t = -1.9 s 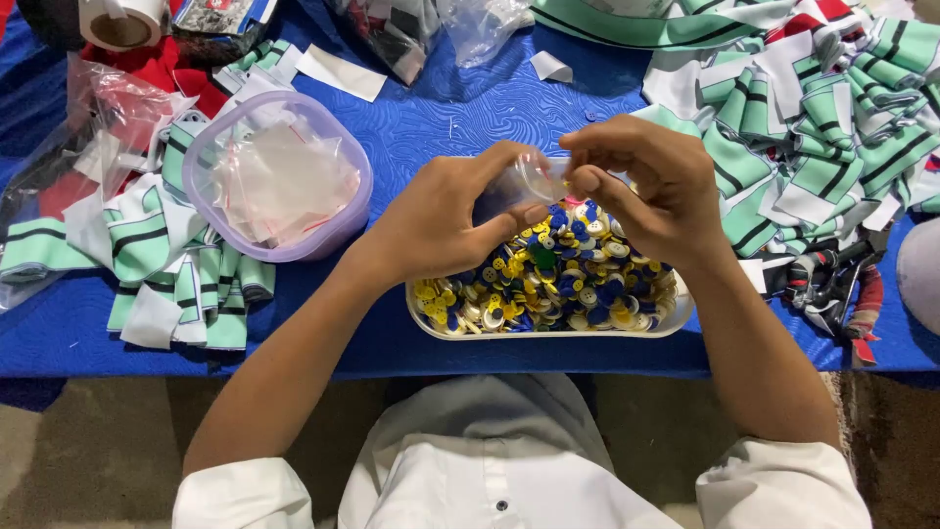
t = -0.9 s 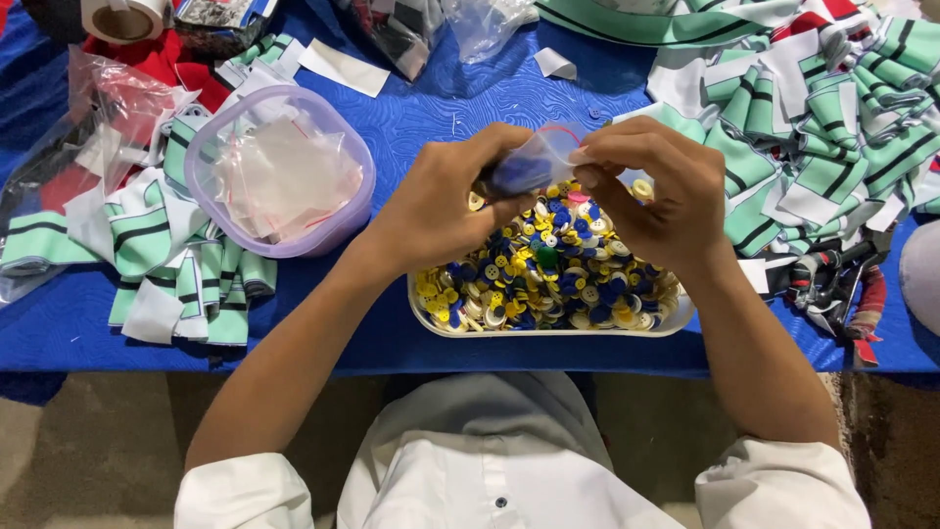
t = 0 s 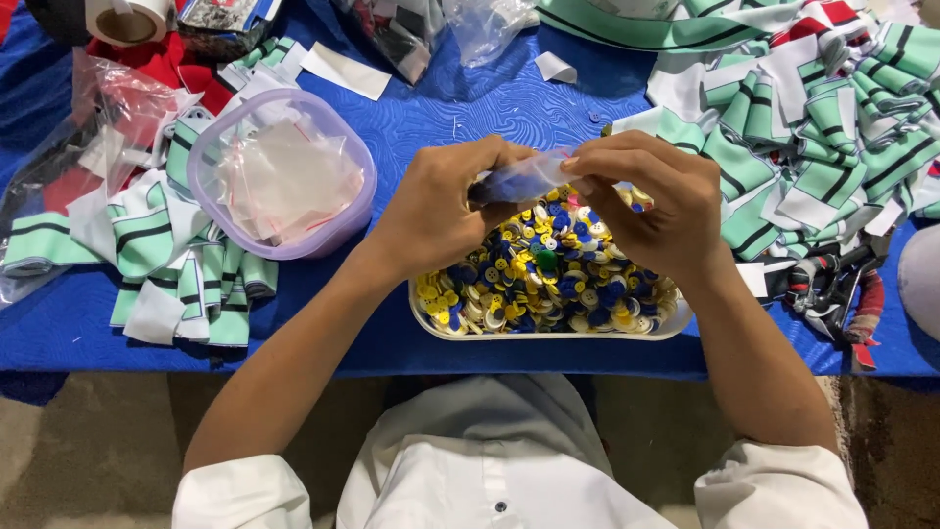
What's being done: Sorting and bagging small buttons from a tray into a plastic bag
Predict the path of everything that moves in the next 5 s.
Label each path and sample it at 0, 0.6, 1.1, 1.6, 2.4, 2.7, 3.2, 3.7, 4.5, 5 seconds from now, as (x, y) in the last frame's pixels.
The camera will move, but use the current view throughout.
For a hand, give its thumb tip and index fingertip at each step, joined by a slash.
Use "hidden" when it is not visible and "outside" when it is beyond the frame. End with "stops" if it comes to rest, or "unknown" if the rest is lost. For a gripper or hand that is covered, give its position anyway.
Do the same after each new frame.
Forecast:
small clear zip bag: (523, 179) (526, 175) (521, 181) (497, 159) (512, 173) stops
left hand: (532, 200)/(522, 184) (531, 203)/(531, 187) (541, 218)/(543, 163) (530, 196)/(521, 138) (541, 200)/(531, 174) (538, 203)/(532, 171) stops
right hand: (575, 168)/(561, 165) (581, 168)/(562, 168) (602, 154)/(596, 131) (530, 277)/(515, 224) (558, 219)/(543, 221) (543, 214)/(537, 218) (555, 205)/(541, 211) (567, 183)/(537, 180) (554, 205)/(533, 201) (561, 205)/(529, 197)

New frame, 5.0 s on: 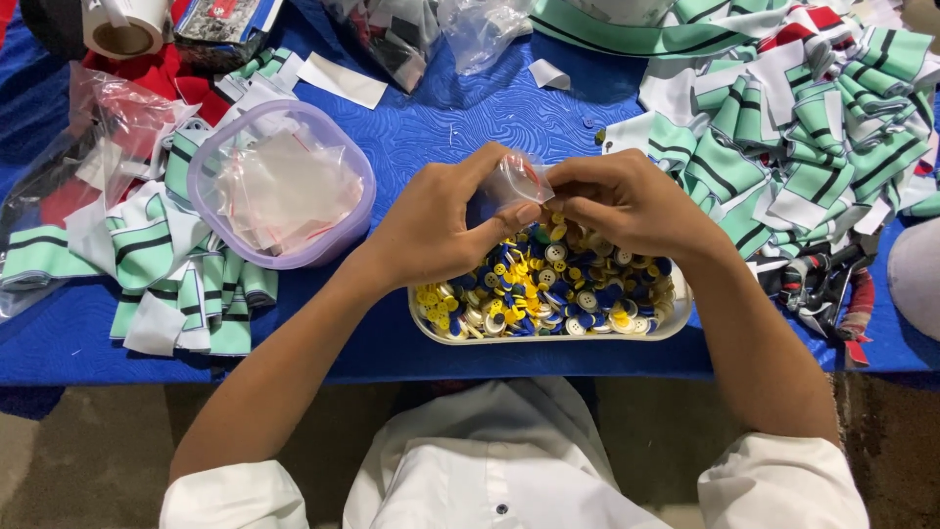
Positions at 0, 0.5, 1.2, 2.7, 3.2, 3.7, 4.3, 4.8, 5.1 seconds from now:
small clear zip bag: (515, 181) (515, 182) (516, 181) (511, 203) (511, 199) (513, 183) stops
left hand: (536, 212)/(531, 183) (536, 210)/(533, 184) (539, 210)/(533, 183) (542, 232)/(527, 195) (542, 229)/(530, 191) (541, 216)/(526, 183) stops
right hand: (559, 208)/(528, 201) (564, 193)/(535, 176) (578, 175)/(552, 167) (565, 187)/(557, 175) (568, 170)/(555, 167) (534, 229)/(535, 221) (534, 239)/(541, 232) (540, 234)/(539, 228) (559, 194)/(544, 197)

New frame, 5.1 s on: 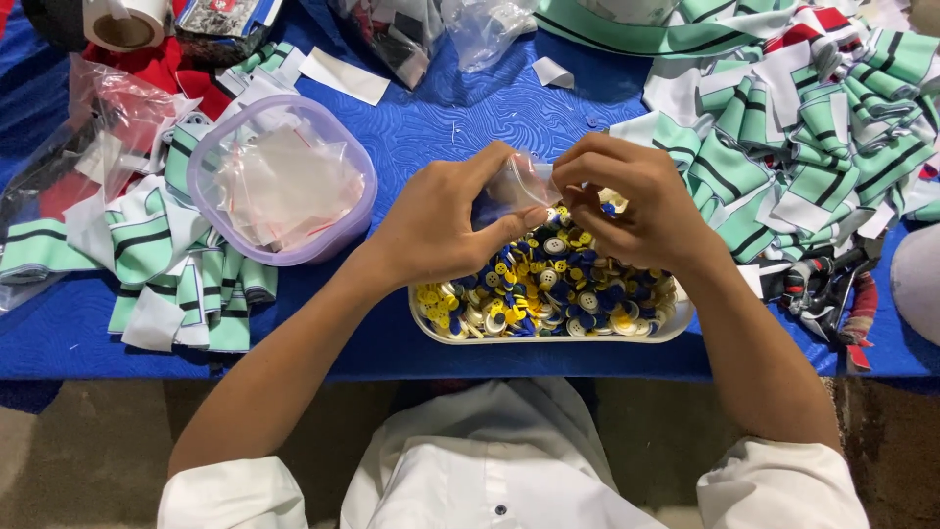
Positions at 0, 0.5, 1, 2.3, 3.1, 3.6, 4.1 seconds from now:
small clear zip bag: (517, 185) (518, 199) (512, 179) (527, 167) (520, 173) (511, 172) (510, 163)
blue button: hidden hidden hidden hidden (555, 216) (558, 194) (557, 192)
left hand: (544, 216)/(529, 185) (538, 230)/(532, 184) (537, 222)/(538, 155) (539, 216)/(531, 161) (532, 208)/(532, 171) (528, 195)/(535, 152) (522, 197)/(534, 149)
right hand: (562, 192)/(547, 195) (571, 185)/(566, 170) (568, 187)/(554, 181) (553, 225)/(528, 212) (556, 201)/(536, 202) (568, 201)/(543, 186) (570, 196)/(547, 182)

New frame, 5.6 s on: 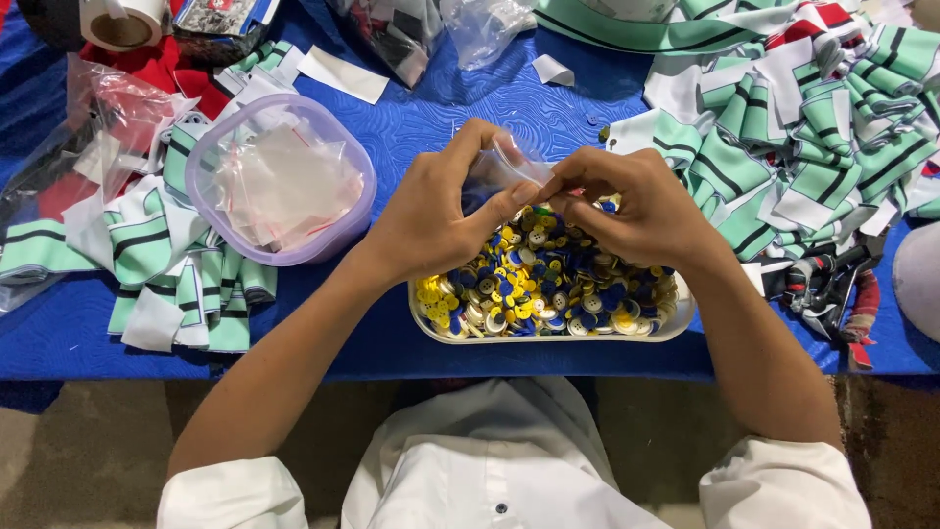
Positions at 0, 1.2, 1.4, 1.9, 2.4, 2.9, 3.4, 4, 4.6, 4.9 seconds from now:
small clear zip bag: (505, 173) (520, 167) (522, 163) (514, 158) (513, 164) (516, 158) (510, 165) (508, 149) stops
left hand: (529, 191)/(519, 161) (539, 214)/(533, 144) (533, 205)/(530, 144) (533, 198)/(521, 166) (534, 195)/(537, 148) (539, 227)/(531, 153) (527, 219)/(528, 139) (529, 211)/(525, 150) (517, 202)/(521, 153) (522, 199)/(522, 135)
right hand: (554, 203)/(547, 192) (583, 171)/(566, 150) (560, 190)/(546, 163) (600, 313)/(571, 218) (547, 246)/(525, 213) (548, 217)/(534, 204) (550, 218)/(527, 200) (548, 216)/(521, 204) (553, 206)/(533, 212) (566, 183)/(538, 197)

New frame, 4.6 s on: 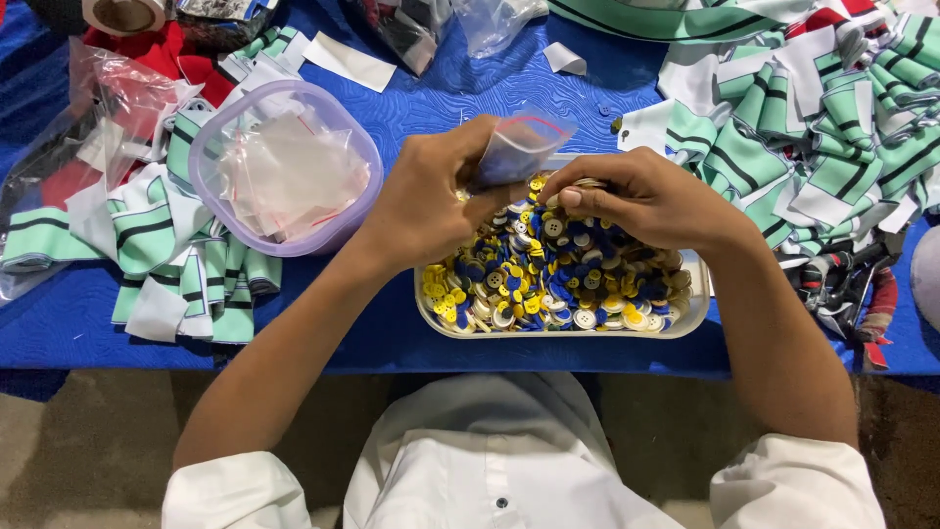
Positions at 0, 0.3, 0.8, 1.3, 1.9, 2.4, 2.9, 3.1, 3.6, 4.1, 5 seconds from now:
small clear zip bag: (519, 150) (517, 142) (519, 152) (532, 184) (520, 157) (515, 157) (525, 191) (522, 198) (532, 152) (525, 152) (523, 163)
blue button: hidden hidden hidden hidden (596, 162) (603, 180) (580, 184) hidden hidden hidden hidden
left hand: (528, 195)/(532, 144) (533, 192)/(533, 125) (539, 197)/(542, 133) (546, 223)/(548, 167) (542, 207)/(533, 142) (530, 184)/(539, 133) (552, 214)/(542, 185) (552, 221)/(550, 188) (537, 206)/(544, 131) (528, 197)/(535, 143) (534, 195)/(530, 173)
right hand: (564, 199)/(543, 205) (578, 175)/(548, 190) (592, 192)/(551, 185) (574, 200)/(539, 191) (585, 175)/(548, 173) (603, 184)/(557, 173) (580, 196)/(582, 186) (582, 195)/(580, 186) (563, 233)/(563, 198) (564, 237)/(554, 216) (575, 209)/(554, 206)

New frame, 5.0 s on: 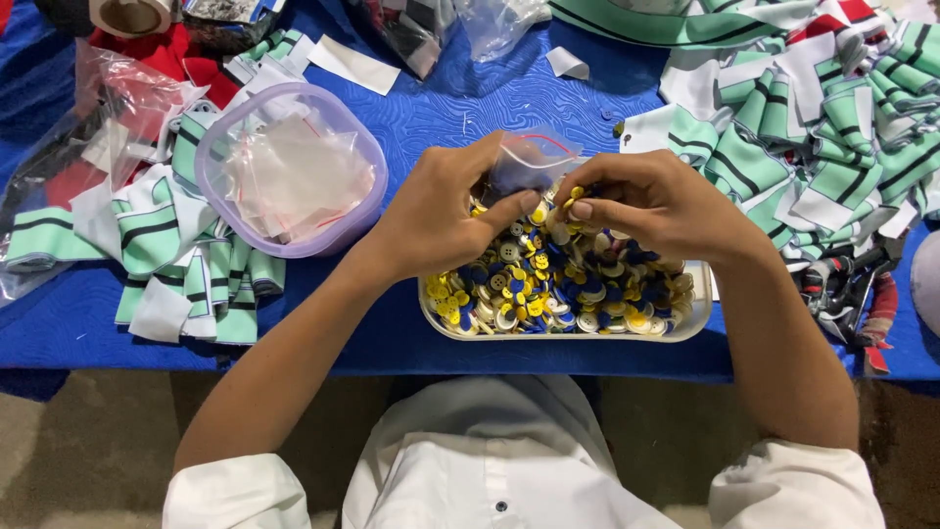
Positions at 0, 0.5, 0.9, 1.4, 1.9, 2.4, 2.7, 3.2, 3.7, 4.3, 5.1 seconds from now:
small clear zip bag: (529, 166) (528, 174) (525, 165) (524, 171) (528, 179) (537, 197) (539, 203) (528, 179) (522, 177) (524, 178) (516, 173)
left hand: (539, 197)/(536, 176) (543, 200)/(549, 174) (543, 198)/(550, 153) (550, 202)/(552, 148) (550, 206)/(552, 159) (556, 216)/(564, 176) (561, 222)/(571, 182) (549, 212)/(559, 148) (556, 218)/(556, 146) (544, 219)/(555, 149) (549, 198)/(544, 171)
right hand: (579, 212)/(558, 208) (591, 180)/(564, 176) (591, 195)/(562, 179) (569, 219)/(560, 205) (587, 184)/(567, 183) (595, 197)/(587, 166) (588, 196)/(585, 185) (571, 212)/(559, 201) (559, 227)/(537, 217) (571, 204)/(560, 200) (548, 285)/(537, 212)

